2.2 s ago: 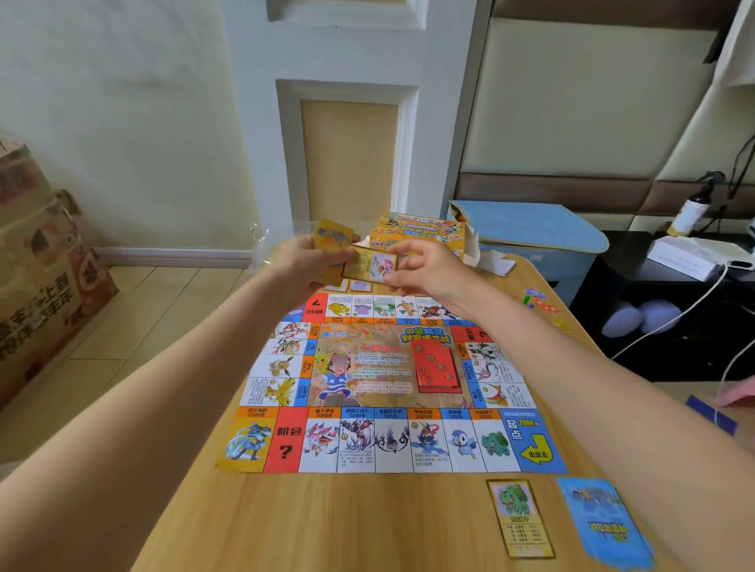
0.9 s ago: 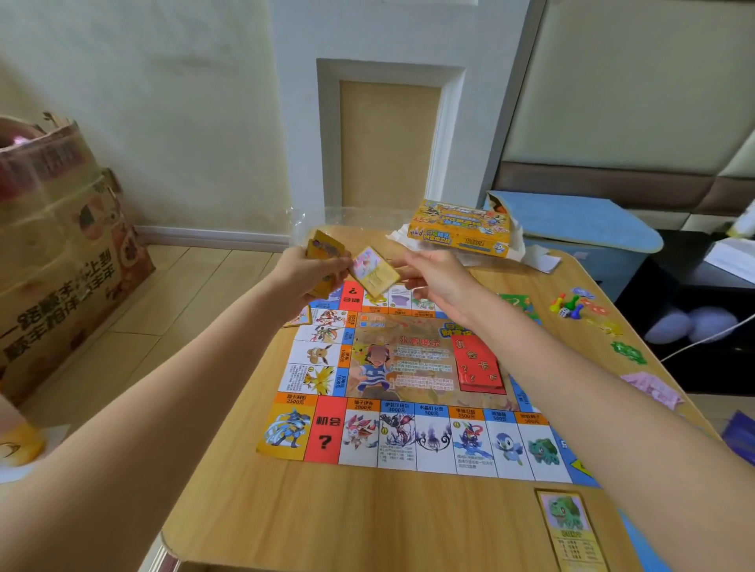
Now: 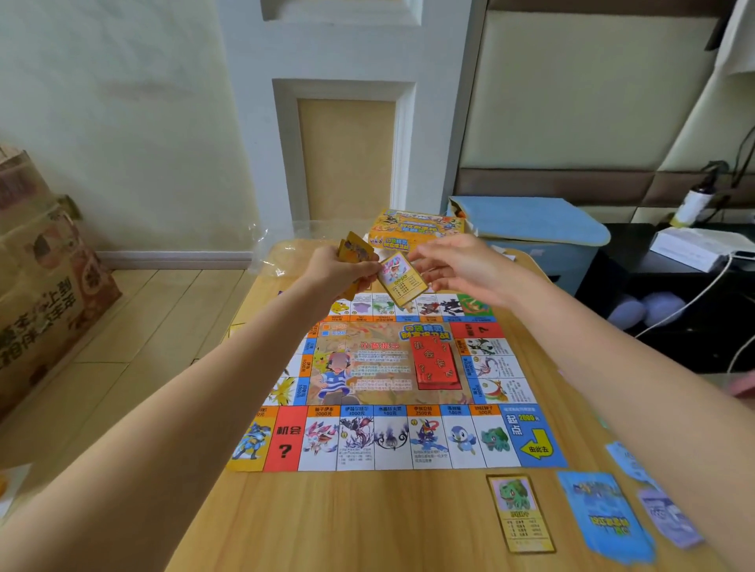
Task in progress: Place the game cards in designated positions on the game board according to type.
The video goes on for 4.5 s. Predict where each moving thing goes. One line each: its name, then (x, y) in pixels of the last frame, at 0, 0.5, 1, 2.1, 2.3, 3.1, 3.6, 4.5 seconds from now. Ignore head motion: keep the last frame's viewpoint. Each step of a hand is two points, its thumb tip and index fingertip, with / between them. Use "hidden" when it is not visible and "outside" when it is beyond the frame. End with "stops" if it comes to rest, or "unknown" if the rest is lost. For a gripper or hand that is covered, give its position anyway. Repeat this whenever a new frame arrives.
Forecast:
stack of yellow-backed cards: (355, 254) (384, 310) (371, 313) (290, 438) (288, 408) (307, 370) (312, 358) (299, 342)
pink Sylveon card: (401, 280) (443, 330) (428, 339) (307, 521) (309, 520) (315, 511) stops
left hand: (381, 267)/(377, 266) (406, 310)/(406, 314) (397, 318)/(395, 324) (300, 472)/(291, 462) (316, 424)/(305, 429) (311, 314)/(347, 353) (312, 329)/(337, 346) (321, 334)/(326, 333)
right hand: (414, 258)/(407, 262) (448, 323)/(434, 304) (427, 334)/(416, 313) (319, 502)/(329, 473) (316, 499)/(331, 458) (328, 356)/(345, 365) (371, 312)/(367, 319) (354, 325)/(348, 310)

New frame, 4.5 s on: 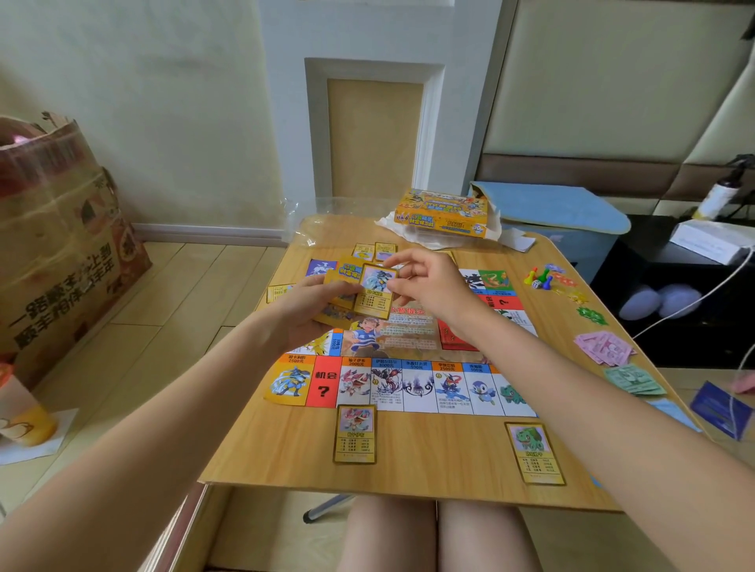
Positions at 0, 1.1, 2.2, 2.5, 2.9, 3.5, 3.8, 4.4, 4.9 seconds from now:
stack of yellow-backed cards: (340, 295) (260, 323) (293, 318) (302, 314) (313, 317) (286, 286) (240, 263) (247, 266) (254, 267)
blue Lucario card: (375, 291) (262, 375) stops
blue and red Greninja card: hidden (282, 304) (321, 317) (330, 314) (340, 316) (314, 285) (271, 263) (276, 264) (283, 267)
Pokemon paper game board: (408, 326) (408, 326) (409, 323) (413, 322) (420, 325) stops
left hand: (360, 288)/(364, 288) (278, 313)/(288, 320) (312, 317)/(307, 313) (324, 314)/(317, 310) (333, 314)/(324, 312) (300, 284)/(294, 280) (263, 265)/(255, 259) (267, 265)/(259, 261) (274, 267)/(267, 263)
right hand: (390, 283)/(385, 269) (291, 311)/(304, 303) (360, 362)/(360, 320) (365, 363)/(364, 321) (372, 362)/(370, 320) (363, 314)/(358, 300) (317, 304)/(307, 299) (302, 304)/(296, 296) (333, 293)/(330, 272)

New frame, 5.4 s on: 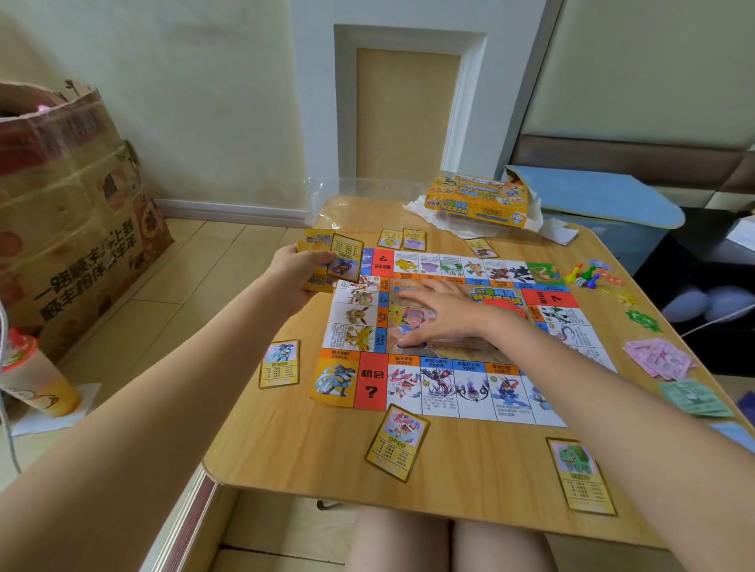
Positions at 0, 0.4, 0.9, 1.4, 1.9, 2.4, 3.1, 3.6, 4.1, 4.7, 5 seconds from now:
stack of yellow-backed cards: (316, 256) (332, 255) (339, 257) (326, 265) (333, 281) (346, 290) (366, 301) (385, 314) (405, 326) (395, 335) (407, 335)
blue and red Greninja card: (344, 257) (362, 261) (368, 262) (355, 269) (361, 285) (377, 293) (401, 307) (441, 298) (447, 370) (455, 393) (469, 393)
left hand: (336, 258)/(327, 253) (353, 260)/(345, 255) (357, 262)/(350, 257) (345, 270)/(338, 265) (353, 285)/(344, 281) (370, 294)/(358, 289) (393, 305)/(384, 300) (407, 309)/(401, 307) (432, 335)/(420, 329) (419, 340)/(408, 331) (426, 340)/(420, 337)
right hand: (397, 342)/(395, 290) (405, 343)/(403, 290) (403, 340)/(400, 290) (392, 368)/(404, 350) (403, 448)/(401, 418) (407, 319)/(411, 321) (411, 320)/(426, 317) (438, 308)/(437, 278) (448, 353)/(448, 336) (466, 363)/(466, 361) (472, 367)/(477, 362)

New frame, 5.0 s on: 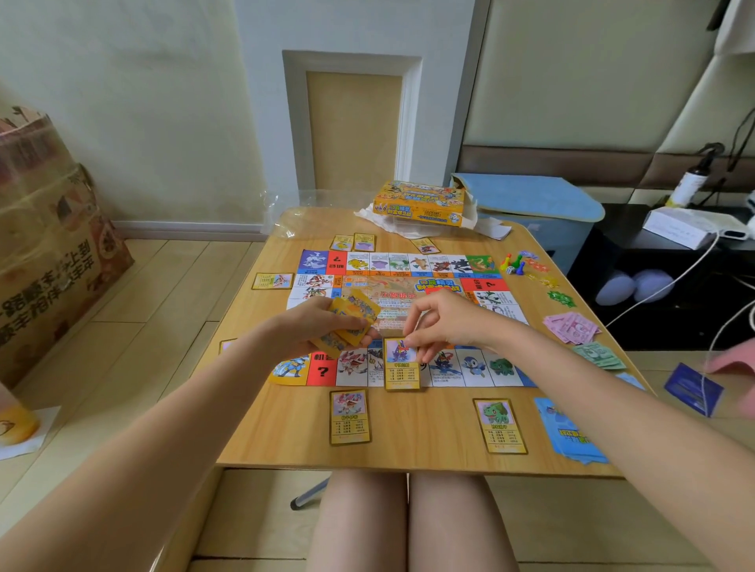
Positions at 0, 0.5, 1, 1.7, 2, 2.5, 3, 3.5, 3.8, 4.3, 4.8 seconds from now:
stack of yellow-backed cards: (349, 321) (366, 321) (389, 309) (400, 337) (407, 333) (401, 334) (405, 336) (405, 333) (417, 337) (429, 337) (437, 339)
blue and red Greninja card: (402, 364) (415, 364) (453, 372) (460, 421) (459, 420) (455, 412) stops
green Bulbasaur card: (499, 426) (499, 426) (499, 426) (499, 426) (499, 426) (499, 426) (494, 419) (493, 415) (493, 415) (523, 412) (523, 412)
left hand: (366, 324)/(362, 322) (384, 325)/(379, 323) (404, 314)/(402, 310) (421, 337)/(411, 335) (426, 335)/(420, 334) (423, 336)/(412, 335) (425, 341)/(413, 336) (422, 335)/(412, 332) (434, 339)/(431, 336) (447, 340)/(444, 337) (459, 344)/(460, 347)
right hand: (405, 343)/(409, 338) (411, 316)/(418, 335) (453, 351)/(455, 350) (451, 393)/(463, 386) (441, 341)/(451, 336) (450, 393)/(461, 372) (492, 416)/(497, 385) (495, 405)/(492, 373) (497, 432)/(489, 382) (524, 429)/(526, 380) (460, 312)/(463, 317)

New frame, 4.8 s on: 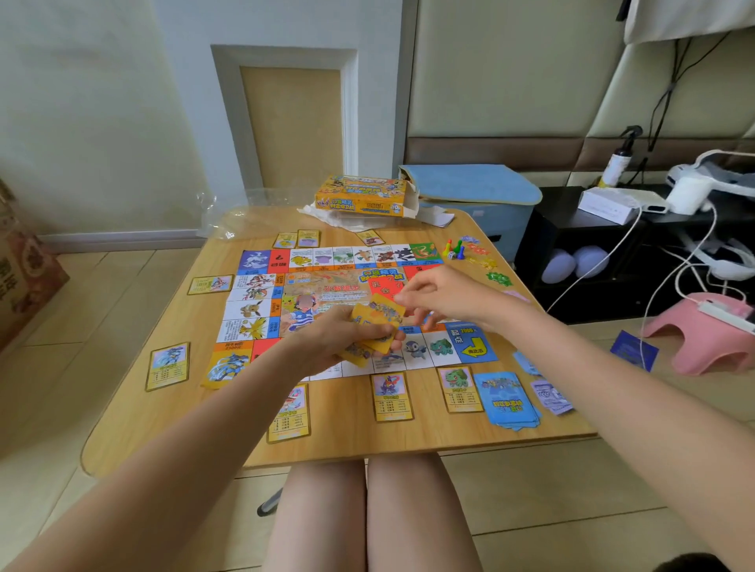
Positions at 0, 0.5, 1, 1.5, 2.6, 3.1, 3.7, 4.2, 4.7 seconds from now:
stack of yellow-backed cards: (373, 327) (324, 314) (321, 322) (307, 306) (388, 278) (395, 274) (360, 273) (359, 265) (353, 282)
black and white Pokemon card: (386, 309) (350, 297) (351, 301) (391, 298) (460, 281) stops
yellow Zapdos card: hidden hidden hidden hidden hidden (395, 271) (381, 245) (384, 273) (387, 260)
left hand: (393, 330)/(397, 333) (345, 287)/(352, 295) (351, 302)/(355, 301) (337, 292)/(341, 298) (399, 251)/(408, 267) (385, 231)/(418, 262) (369, 259)/(378, 263) (378, 273)/(379, 266) (372, 282)/(374, 282)
right hand: (392, 299)/(397, 303) (360, 315)/(364, 313) (362, 282)/(355, 272) (404, 277)/(399, 269) (451, 278)/(437, 264) (404, 260)/(413, 263) (402, 248)/(391, 242) (392, 256)/(383, 241) (388, 246)/(390, 239)

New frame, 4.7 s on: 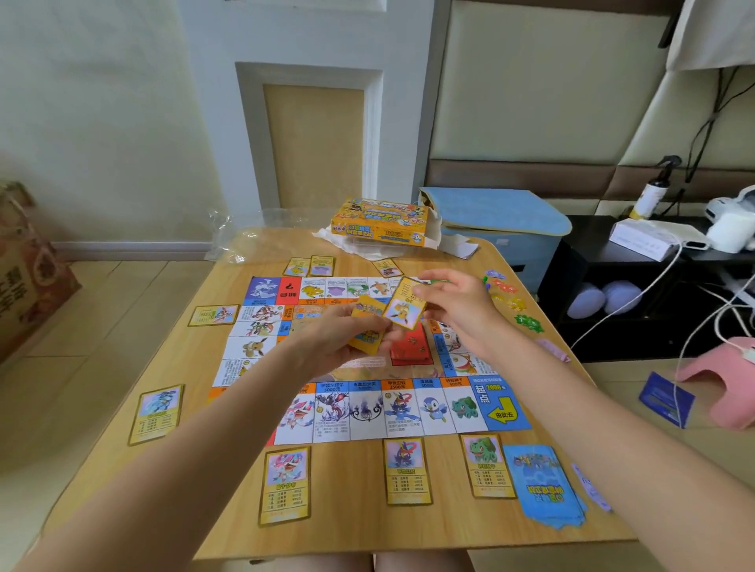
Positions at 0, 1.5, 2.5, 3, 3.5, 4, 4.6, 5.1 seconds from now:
stack of yellow-backed cards: (367, 327) (177, 307) hidden hidden hidden hidden hidden hidden
yellow Zapdos card: (406, 303) (247, 327) (175, 355) (175, 355) (175, 355) (175, 355) (175, 355) hidden
light green Pokemon card: hidden hidden (169, 349) (211, 323) (267, 304) (277, 308) (328, 283) (354, 265)
left hand: (388, 328)/(390, 329) (168, 285)/(193, 292) (185, 318)/(199, 328) (172, 338)/(193, 332) (189, 402)/(211, 377) (200, 395)/(221, 365) (319, 284)/(321, 288) (308, 263)/(329, 264)
right hand: (408, 287)/(410, 279) (262, 326)/(261, 315) (173, 312)/(182, 315) (225, 308)/(219, 294) (288, 305)/(283, 291) (298, 306)/(295, 294) (342, 282)/(344, 279) (358, 268)/(364, 257)

